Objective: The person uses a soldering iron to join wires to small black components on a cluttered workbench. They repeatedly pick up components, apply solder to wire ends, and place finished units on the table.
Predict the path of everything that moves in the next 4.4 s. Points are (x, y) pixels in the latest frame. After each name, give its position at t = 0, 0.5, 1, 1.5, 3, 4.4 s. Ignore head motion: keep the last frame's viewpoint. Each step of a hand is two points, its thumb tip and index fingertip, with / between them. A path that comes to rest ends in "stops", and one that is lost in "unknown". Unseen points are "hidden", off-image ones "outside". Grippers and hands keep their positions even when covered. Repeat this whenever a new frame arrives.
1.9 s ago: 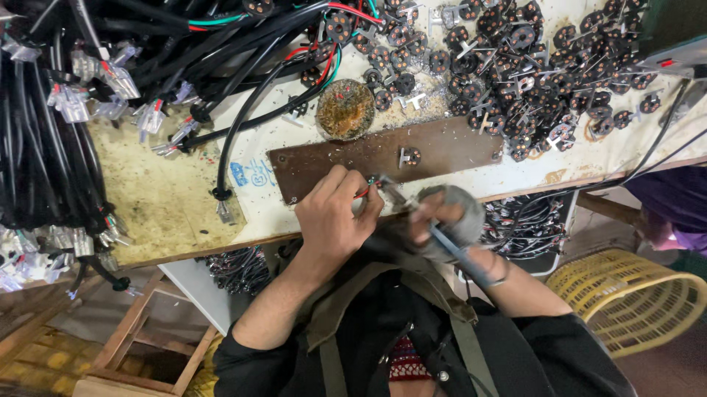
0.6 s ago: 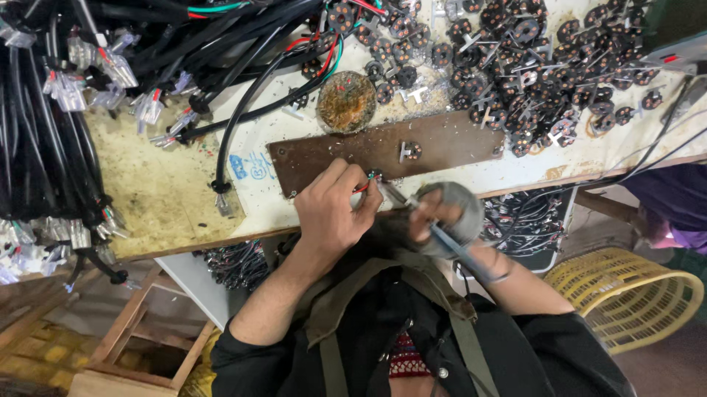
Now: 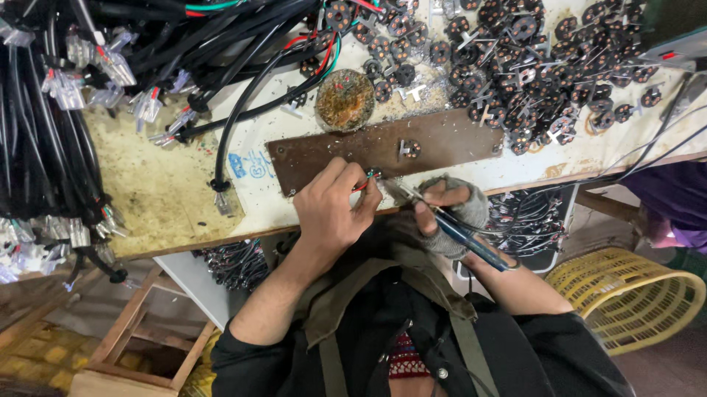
blue-handled soldering iron: (447, 223) (442, 207) (444, 175) (435, 171) (418, 185) (471, 178)
black cable with round connector attached: (356, 189) (354, 186) (352, 190) (352, 189) (338, 197) (195, 68)
small round black connector: (410, 149) (410, 149) (415, 137) (399, 146) (390, 175) (383, 170)
left hand: (374, 181)/(357, 190) (371, 176)/(356, 186) (370, 180)/(355, 189) (369, 179)/(354, 188) (361, 182)/(337, 173) (358, 237)/(354, 225)
right hand: (417, 197)/(429, 197) (423, 193)/(451, 180) (400, 155)/(438, 142) (398, 153)/(433, 142) (379, 174)/(412, 157) (439, 161)/(472, 156)

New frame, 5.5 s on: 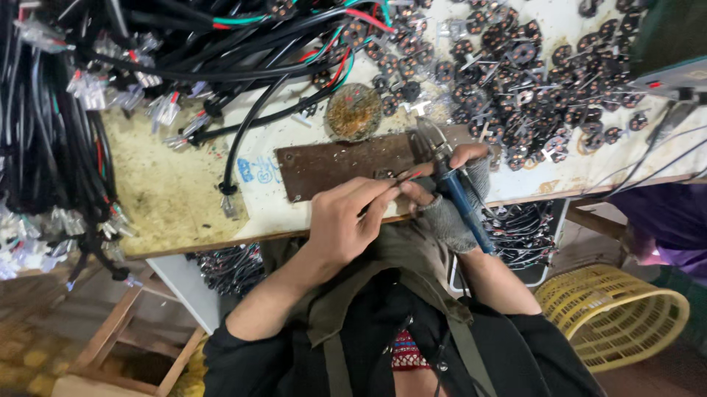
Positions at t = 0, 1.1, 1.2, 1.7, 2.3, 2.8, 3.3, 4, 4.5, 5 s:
blue-handled soldering iron: (453, 187) (447, 190) (449, 188) (446, 192) (430, 208) (446, 228) (444, 228) (431, 236) stops
black cable with red and green wires: (365, 205) (364, 202) (364, 201) (344, 193) (335, 184) (356, 196) (359, 199) (357, 193) stops
left hand: (390, 192)/(389, 182) (391, 195)/(383, 169) (388, 196)/(381, 174) (359, 184)/(363, 178) (365, 174)/(357, 167) (379, 188)/(377, 182) (383, 192)/(376, 185) stops
right hand: (404, 180)/(448, 160) (400, 177)/(448, 159) (399, 183)/(422, 182) (403, 188)/(421, 185) (396, 196)/(428, 176) (429, 207)/(443, 201) (424, 199)/(428, 203) (420, 224)/(434, 224) (407, 220)/(414, 224) (411, 217)/(424, 218)

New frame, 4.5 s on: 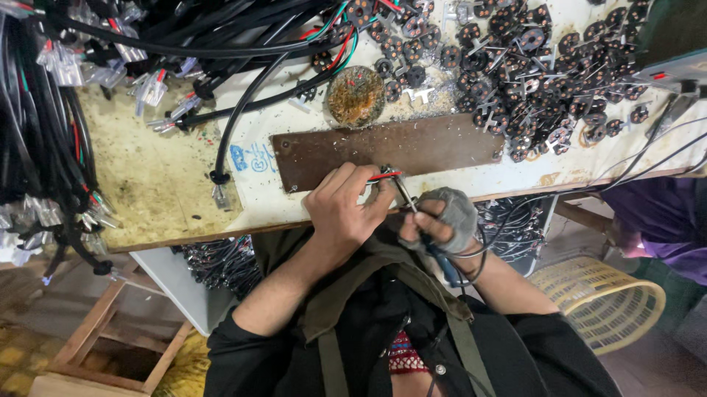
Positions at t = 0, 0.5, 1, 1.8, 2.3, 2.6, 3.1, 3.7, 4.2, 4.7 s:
blue-handled soldering iron: (428, 237) (432, 234) (426, 222) (429, 204) (436, 203) (442, 193) (446, 192) (449, 191) (424, 200) (432, 203)
black cable with red and green wires: (359, 183) (361, 184) (362, 185) (363, 188) (363, 198) (358, 198) (358, 198) (317, 156) (359, 193) (356, 188)
small round black connector: (387, 172) (387, 172) (387, 172) (387, 172) (387, 172) (388, 177) (386, 180) (348, 142) (381, 169) (384, 173)
left hand: (389, 185)/(382, 178) (388, 183)/(379, 178) (390, 185)/(379, 179) (383, 190)/(378, 178) (387, 186)/(381, 175) (384, 193)/(383, 182) (383, 191)/(383, 183) (346, 134)/(334, 150) (374, 182)/(373, 176) (381, 190)/(371, 192)
right hand: (408, 214)/(417, 219) (413, 211)/(428, 213) (409, 212)/(404, 211) (392, 187)/(426, 180) (397, 191)/(432, 172) (396, 179)/(438, 165) (394, 180)/(441, 162) (406, 188)/(446, 161) (394, 196)/(415, 181) (389, 192)/(425, 179)

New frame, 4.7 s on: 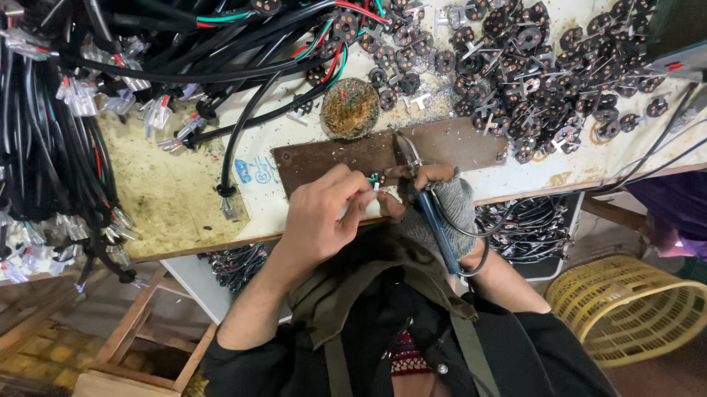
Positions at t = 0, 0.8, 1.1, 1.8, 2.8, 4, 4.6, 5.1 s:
blue-handled soldering iron: (429, 206) (437, 228) (432, 234) (445, 228) (433, 241) (442, 93) (464, 185) (437, 187)
small round black connector: hidden hidden hidden hidden hidden (413, 40) (433, 160) (444, 147)
left hand: (374, 196)/(365, 197) (377, 181)/(363, 187) stops
right hand: (387, 197)/(420, 183) (406, 213)/(416, 213) (414, 210)/(424, 207) (422, 202)/(430, 194) (420, 218)/(426, 215) (432, 41)/(437, 36) (452, 150)/(457, 143) (446, 159)/(446, 130)

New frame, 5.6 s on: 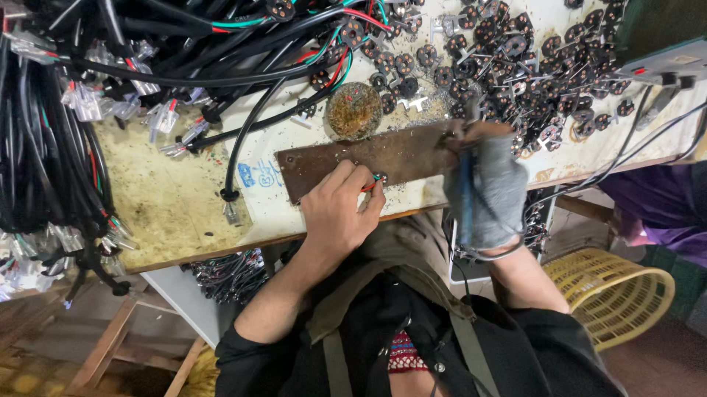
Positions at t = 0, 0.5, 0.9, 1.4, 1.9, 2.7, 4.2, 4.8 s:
blue-handled soldering iron: (466, 174) (444, 155) (422, 159) (417, 162) (435, 199) (436, 180) (429, 195) (436, 197)
black cable with red and green wires: (358, 191) (352, 190) (350, 187) (349, 190) (347, 187) (350, 187) outside outside
black cable with red and green wires: hidden hidden hidden hidden hidden hidden (4, 138) (186, 167)
small round black connector: (380, 179) (375, 179) (373, 176) (373, 177) (371, 176) (373, 177) outside hidden
small round black connector: (450, 140) hidden hidden hidden (401, 178) (427, 156) (397, 183) (397, 183)
left hand: (379, 184)/(366, 189) (377, 187)/(366, 192) (377, 183)/(365, 189) (378, 185)/(365, 189) (376, 182)/(362, 189) (377, 185)/(364, 190) (40, 193)/(36, 202) outside
right hand: (451, 146)/(471, 133) (427, 116)/(465, 111) (423, 130)/(422, 143) (443, 128)/(417, 137) (397, 180)/(432, 166) (463, 129)/(443, 144) (398, 174)/(429, 158) (404, 187)/(415, 173)

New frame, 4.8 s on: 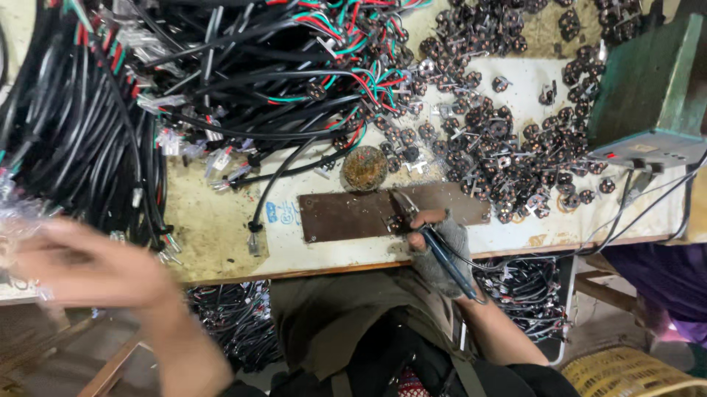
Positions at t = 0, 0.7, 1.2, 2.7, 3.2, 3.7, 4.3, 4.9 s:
blue-handled soldering iron: (435, 245) (455, 235) (455, 231) (433, 251) (435, 286) (441, 288) (441, 287) (449, 282)
black cable with red and green wires: (233, 203) (385, 241) (378, 241) (363, 251) (367, 239) stops
left hand: (53, 222)/(68, 232) (396, 241)/(396, 234) (389, 240)/(394, 233) (392, 242)/(386, 235) (395, 236)/(388, 231) stops
right hand: (407, 235)/(418, 223) (413, 230)/(450, 211) (412, 229)/(445, 207) (399, 249)/(426, 229) (418, 269)/(428, 271) (422, 271)/(433, 268) (424, 260)/(438, 260) (435, 253)/(440, 264)

